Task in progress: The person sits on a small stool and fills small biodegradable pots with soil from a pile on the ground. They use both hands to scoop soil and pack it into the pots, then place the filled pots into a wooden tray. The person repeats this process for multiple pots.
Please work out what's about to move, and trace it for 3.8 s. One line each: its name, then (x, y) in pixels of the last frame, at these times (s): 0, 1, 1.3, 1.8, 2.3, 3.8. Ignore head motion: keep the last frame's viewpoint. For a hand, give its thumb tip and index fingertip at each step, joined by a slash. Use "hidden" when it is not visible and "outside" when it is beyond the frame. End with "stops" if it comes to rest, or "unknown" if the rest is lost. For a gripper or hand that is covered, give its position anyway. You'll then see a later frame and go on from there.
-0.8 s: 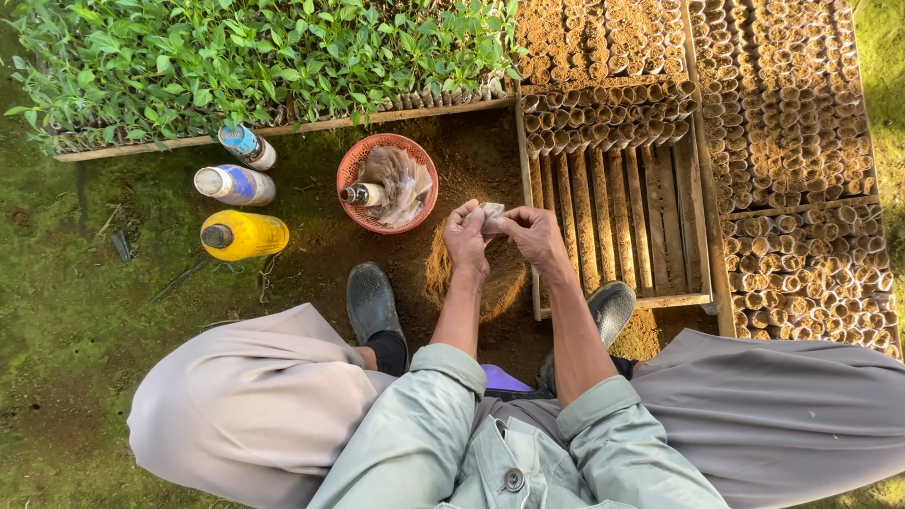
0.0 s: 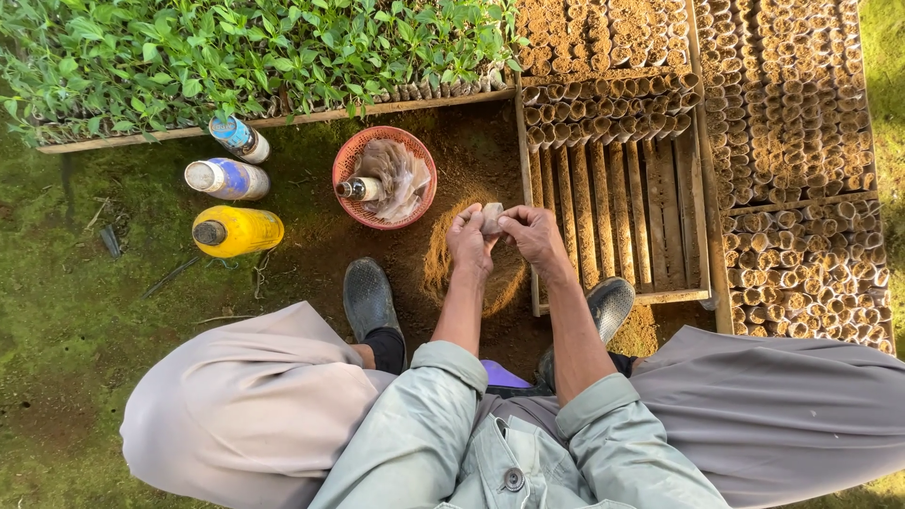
small translucent seedling pot: (491, 218) (499, 212) (500, 208) (489, 221) (491, 224) (461, 224)
left hand: (477, 210)/(473, 205) (486, 208)/(491, 211) (494, 212)/(498, 217) (474, 207)/(484, 204) (479, 212)/(482, 211) (447, 213)/(449, 212)
right hand: (500, 221)/(496, 222) (507, 216)/(506, 215) (507, 211)/(508, 215) (504, 218)/(501, 221) (489, 218)/(499, 226) (474, 258)/(472, 242)

